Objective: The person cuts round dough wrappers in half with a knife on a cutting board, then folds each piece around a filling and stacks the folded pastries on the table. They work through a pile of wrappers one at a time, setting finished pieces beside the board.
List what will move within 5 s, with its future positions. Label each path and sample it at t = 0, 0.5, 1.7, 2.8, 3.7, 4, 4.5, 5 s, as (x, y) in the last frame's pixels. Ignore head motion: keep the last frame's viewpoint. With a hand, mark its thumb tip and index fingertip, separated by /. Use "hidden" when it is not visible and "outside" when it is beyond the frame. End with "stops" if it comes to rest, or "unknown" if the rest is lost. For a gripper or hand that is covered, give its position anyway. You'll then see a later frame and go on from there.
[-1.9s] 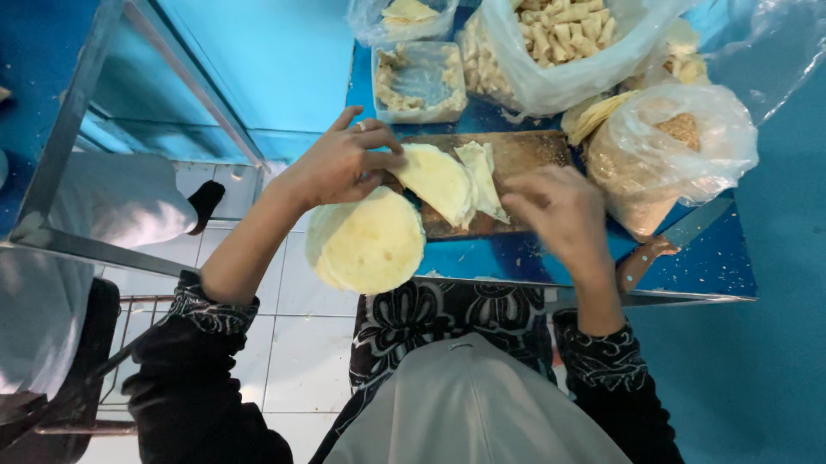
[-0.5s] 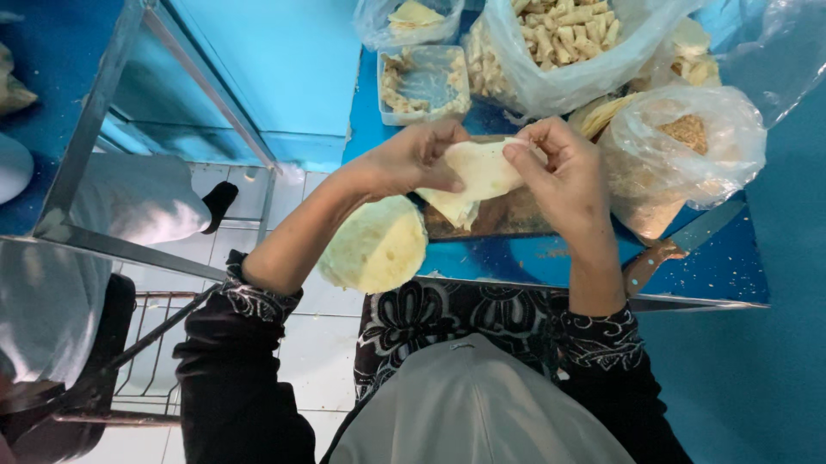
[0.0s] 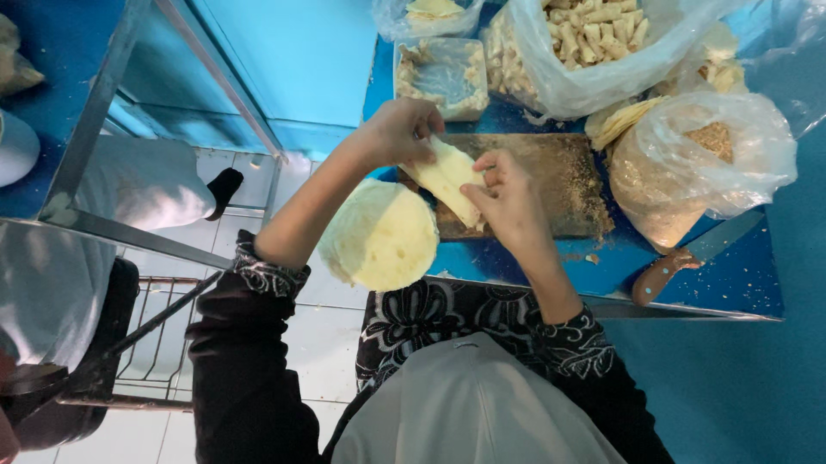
stack of folded half-moon wrappers: (448, 188) (450, 182) (580, 211) (601, 203) (598, 175) (624, 159) stops
wooden-handled knife: (690, 254) (690, 254) (690, 254) (698, 288) (550, 228) (540, 231) (530, 236) (539, 232)
left hand: (431, 157)/(437, 130) (424, 170)/(415, 138) (453, 165)/(443, 148) (469, 207)/(480, 150) (463, 215)/(461, 156) (470, 216)/(474, 150) (481, 192)/(525, 177) (465, 208)/(521, 176)
right hand: (463, 190)/(477, 169) (461, 197)/(491, 178) (543, 174)/(553, 157) (677, 314)/(712, 287) (541, 274)/(553, 233) (542, 284)/(544, 235) (544, 289)/(536, 242) (530, 286)/(540, 238)

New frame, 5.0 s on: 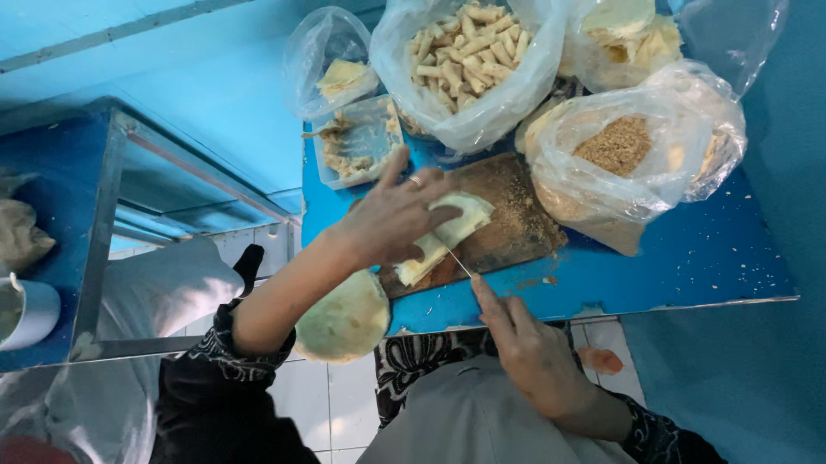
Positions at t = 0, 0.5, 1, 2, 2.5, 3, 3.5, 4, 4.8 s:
stack of folded half-moon wrappers: (445, 235) (445, 233) (449, 232) (447, 227) (446, 227) (444, 235) (441, 222) (413, 232) (460, 206)
wooden-handled knife: (470, 275) (477, 273) (467, 266) (464, 257) (447, 243) (660, 353) (695, 257) (673, 232) (658, 248)
left hand: (412, 258)/(455, 212) (416, 267)/(459, 219) (415, 266)/(458, 218) (423, 250)/(450, 214) (420, 257)/(457, 207) (423, 259)/(452, 196) (428, 252)/(409, 207) (410, 243)/(405, 190) (458, 230)/(444, 179)
right hand: (488, 325)/(477, 278) (499, 315)/(486, 274) (508, 314)/(478, 269) (493, 292)/(469, 251) (483, 281)/(455, 241) (703, 417)/(720, 361) (665, 283)/(708, 241) (623, 262)/(665, 213) (608, 263)/(647, 231)

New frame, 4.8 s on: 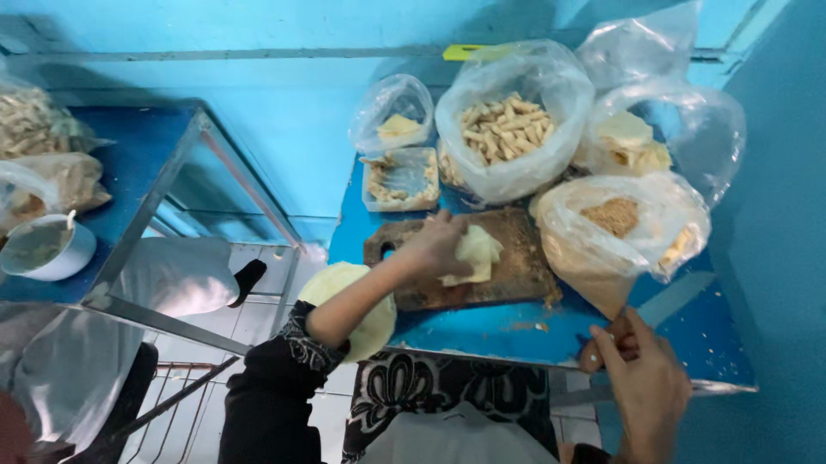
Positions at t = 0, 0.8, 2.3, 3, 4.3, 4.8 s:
stack of folded half-moon wrappers: (474, 254) (402, 68) (405, 128) stops
thick stack of round wrappers: (347, 311) (347, 311) (347, 311) (332, 290) (342, 300) (342, 300)
left hand: (466, 276)/(464, 230) (412, 73)/(404, 49) (345, 232)/(327, 217) (326, 281)/(303, 248) (356, 285)/(408, 276) (358, 277)/(410, 265)
right hand: (595, 330)/(632, 310) (605, 326)/(628, 296) (623, 335)/(657, 325) (481, 322)/(499, 288) (395, 347)/(395, 317) (408, 341)/(407, 326)

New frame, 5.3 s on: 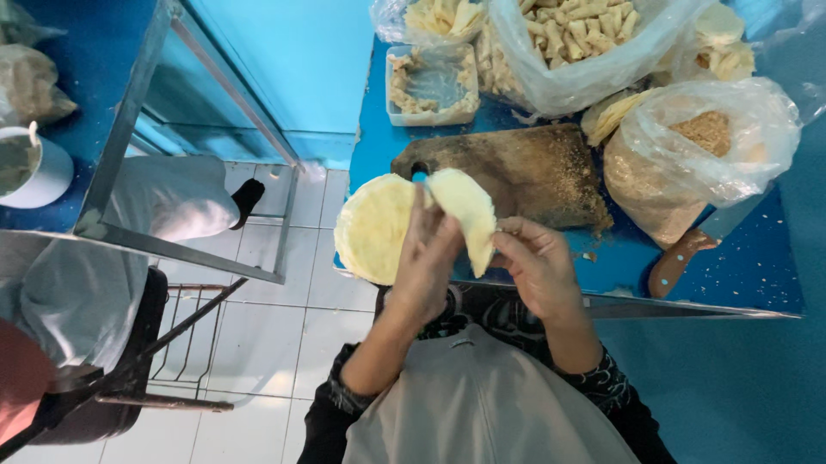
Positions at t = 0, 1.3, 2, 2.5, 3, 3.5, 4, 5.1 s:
thin bunch of round wrappers: (465, 215) (461, 245) (292, 262) (336, 252) (470, 224) (479, 241) (484, 247) (469, 256)
single round dough wrapper: hidden hidden (621, 184) (482, 179) stops
left hand: (443, 216)/(432, 175) (443, 242)/(439, 222) (264, 253)/(272, 232) (309, 246)/(323, 229) (435, 230)/(451, 206) (466, 253)/(471, 243) (483, 262)/(469, 229) (431, 256)/(413, 218)
right hand: (499, 239)/(489, 232) (485, 234)/(482, 222) (628, 165)/(638, 156) (479, 242)/(477, 222) (478, 256)/(484, 240) (479, 268)/(491, 253) (504, 262)/(511, 251) (814, 288)/(824, 242)

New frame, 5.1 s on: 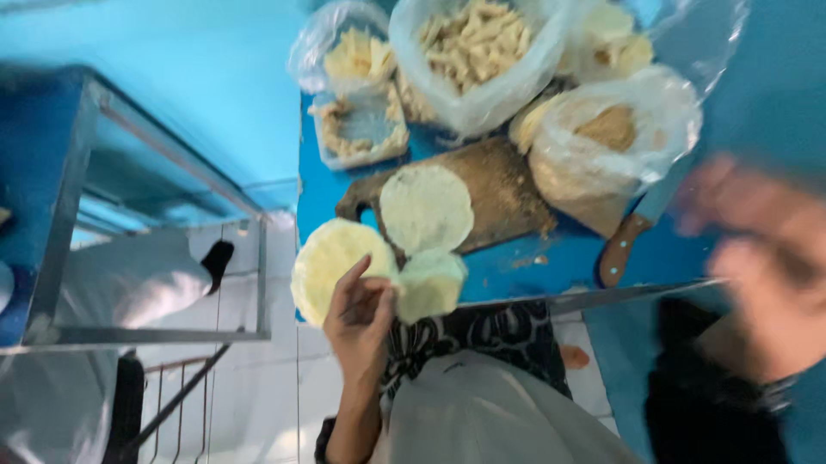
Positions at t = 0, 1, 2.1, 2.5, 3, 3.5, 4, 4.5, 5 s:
thin bunch of round wrappers: (427, 285) (414, 299) (441, 290) (427, 269) (426, 277) (427, 282) (433, 284) (430, 281) (441, 288)
clear plastic bag of wrapper scraps: (639, 41) (604, 13) (595, 75) stops
left hand: (390, 292)/(366, 259) (382, 290)/(362, 256) (432, 280)/(404, 239) (418, 276)/(394, 241) (418, 298)/(386, 271) (431, 306)/(394, 279) (434, 308)/(409, 268) (439, 306)/(400, 247) (433, 295)/(390, 223)
right hand: (727, 263)/(723, 219) (581, 84)/(582, 71) (790, 234)/(756, 216) (433, 283)/(441, 258) (437, 307)/(442, 287) (445, 296)/(451, 280) (454, 292)/(464, 273) (446, 302)/(459, 265) (448, 279)/(456, 248)

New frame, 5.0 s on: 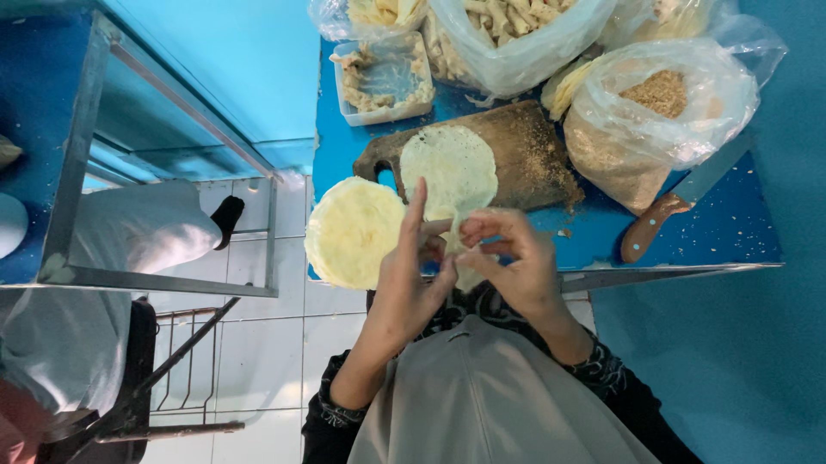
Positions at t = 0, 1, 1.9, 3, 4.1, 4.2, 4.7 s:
thin bunch of round wrappers: (461, 253) (465, 265) (450, 261) (300, 264) (305, 270) (300, 273) (304, 264)
single round dough wrapper: hidden hidden (484, 241) (469, 138) (441, 176) (440, 175) (449, 174)
left hand: (451, 260)/(413, 181) (469, 256)/(453, 215) (433, 260)/(417, 257) (259, 270)/(273, 259) (271, 268)/(279, 263) (265, 273)/(272, 267) (268, 266)/(274, 260)
right hand: (467, 245)/(479, 213) (479, 246)/(482, 234) (501, 242)/(503, 225) (466, 179)/(447, 161) (467, 166)/(438, 138) (471, 165)/(441, 136) (496, 156)/(498, 147)

